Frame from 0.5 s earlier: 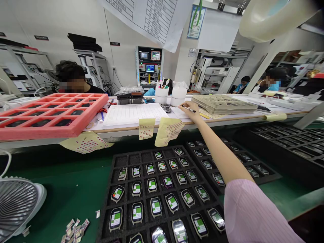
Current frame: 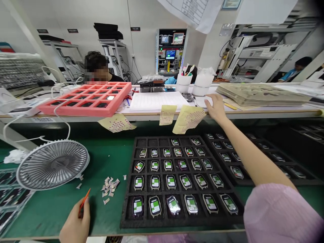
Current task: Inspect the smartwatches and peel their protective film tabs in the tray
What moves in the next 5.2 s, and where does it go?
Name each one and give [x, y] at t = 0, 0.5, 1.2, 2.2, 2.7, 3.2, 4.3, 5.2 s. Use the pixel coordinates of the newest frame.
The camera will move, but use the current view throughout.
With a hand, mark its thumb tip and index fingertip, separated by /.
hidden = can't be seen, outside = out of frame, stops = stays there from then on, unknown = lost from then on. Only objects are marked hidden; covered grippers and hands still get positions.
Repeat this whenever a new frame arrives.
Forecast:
orange plastic pry stick: [85, 200] [175, 203] [198, 136] [194, 147] [194, 141] [196, 143] [197, 143] [195, 145]
smartwatch body: [175, 142] [175, 142] [174, 141] [163, 147] [166, 144] stops
smartwatch body: [195, 141] [195, 141] [195, 141] [180, 146] [179, 143] [182, 142] [183, 143] [181, 143]
left hand: [86, 203]/[83, 202] [171, 204]/[182, 201] [177, 143]/[176, 138] [169, 151]/[164, 144] [169, 144]/[169, 138] [170, 142]/[169, 137] [174, 150]/[172, 134] [173, 149]/[170, 137]
right hand: [207, 99]/[205, 95] [170, 200]/[159, 195] [191, 137]/[192, 135] [182, 149]/[179, 143] [182, 139]/[178, 138] [185, 142]/[181, 137] [186, 147]/[182, 138] [183, 148]/[181, 139]

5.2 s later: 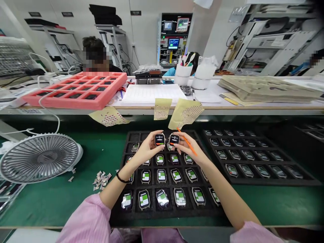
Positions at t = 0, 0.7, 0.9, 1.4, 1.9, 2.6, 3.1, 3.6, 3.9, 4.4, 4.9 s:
smartwatch body: [159, 139] [160, 141] [161, 142] [161, 140] [161, 143] [161, 140] [160, 146] [161, 143] [159, 147] [161, 140] [161, 141]
smartwatch body: [174, 139] [177, 141] [176, 142] [174, 140] [175, 143] [173, 141] [179, 146] [175, 143] [179, 145] [176, 141] [176, 141]
left hand: [165, 146]/[163, 132] [163, 142]/[164, 134] [162, 140]/[165, 135] [164, 144]/[163, 131] [164, 142]/[165, 135] [164, 144]/[164, 132] [164, 140]/[165, 141] [166, 147]/[164, 136] [164, 140]/[164, 141] [164, 144]/[164, 132] [164, 144]/[164, 132]
right hand: [175, 145]/[174, 135] [176, 142]/[175, 137] [178, 139]/[175, 138] [174, 145]/[173, 136] [176, 142]/[174, 138] [174, 145]/[173, 137] [177, 140]/[176, 141] [173, 147]/[173, 139] [177, 140]/[176, 141] [174, 144]/[175, 137] [174, 146]/[174, 137]

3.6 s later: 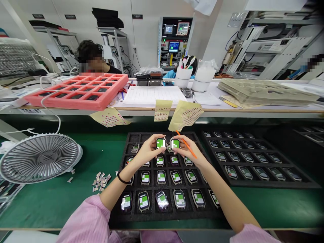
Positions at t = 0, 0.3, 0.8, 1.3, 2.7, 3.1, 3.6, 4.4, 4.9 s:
orange plastic pry stick: [187, 144] [190, 144] [189, 143] [188, 143] [184, 144] [174, 146] [186, 152] [185, 147] [204, 162]
smartwatch body: [161, 144] [160, 148] [162, 141] [162, 142] [159, 146] [158, 148] [164, 153] [163, 150] [161, 148]
smartwatch body: [175, 144] [179, 146] [176, 143] [177, 143] [172, 146] [162, 147] [170, 152] [169, 149] [167, 146]
left hand: [166, 148]/[165, 137] [164, 141]/[164, 142] [164, 146]/[164, 133] [164, 145]/[165, 133] [164, 154]/[165, 138] [159, 151]/[165, 139] [167, 157]/[172, 144] [165, 154]/[168, 141] [160, 153]/[165, 139]
right hand: [173, 149]/[173, 140] [177, 141]/[176, 142] [174, 146]/[175, 139] [174, 147]/[175, 138] [172, 141]/[169, 140] [161, 144]/[158, 138] [168, 154]/[162, 144] [173, 146]/[166, 134] [199, 150]/[180, 157]

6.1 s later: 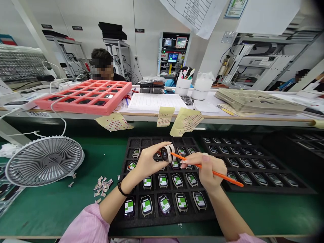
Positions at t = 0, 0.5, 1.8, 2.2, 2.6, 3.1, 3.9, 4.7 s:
orange plastic pry stick: [207, 169] [203, 157] [187, 150] [187, 150] [161, 141] [151, 139] [150, 144] hidden
smartwatch body: [166, 154] [166, 152] [165, 147] [157, 140] [135, 139] [133, 144] stops
smartwatch body: [172, 152] [172, 151] [170, 147] [173, 151] [155, 144] [143, 143] [144, 143] hidden
smartwatch body: [136, 153] [136, 153] [136, 153] [136, 153] [136, 153] [136, 153] [136, 153] [139, 143]
smartwatch body: [148, 153] [148, 153] [148, 153] [148, 153] [148, 153] [148, 153] [145, 154] [151, 146]
left hand: [165, 159]/[171, 144] [165, 157]/[171, 145] [170, 156]/[165, 138] [160, 148]/[152, 134] [138, 143]/[136, 138] [133, 147]/[134, 145] [141, 160]/[139, 150] [144, 146]/[141, 138]
right hand: [202, 156]/[183, 163] [195, 150]/[185, 157] [173, 150]/[185, 155] [175, 147]/[186, 154] [152, 142]/[160, 144] [145, 140]/[148, 141] [147, 152]/[145, 152] [152, 142]/[149, 142]

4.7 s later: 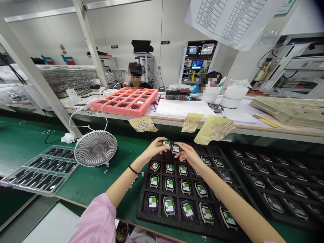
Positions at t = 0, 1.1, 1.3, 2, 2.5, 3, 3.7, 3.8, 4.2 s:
smartwatch body: [166, 144] [183, 148] [183, 149] [182, 148] [182, 145] [183, 146] [183, 149] [183, 149] [182, 151]
smartwatch body: [176, 148] [195, 152] [196, 153] [195, 151] [198, 151] [197, 150] [196, 150] [198, 151] [198, 152]
left hand: [170, 147]/[167, 140] [188, 148]/[185, 144] [187, 147]/[185, 144] [185, 145]/[185, 143] [186, 156]/[186, 139] [188, 152]/[185, 141] [186, 147]/[186, 144] [186, 147]/[186, 144] [183, 144]/[186, 146]
right hand: [177, 144]/[173, 144] [196, 151]/[193, 146] [200, 148]/[192, 146] [197, 151]/[193, 145] [198, 160]/[194, 144] [195, 158]/[195, 144] [198, 152]/[194, 143] [198, 151]/[195, 144] [201, 148]/[196, 146]

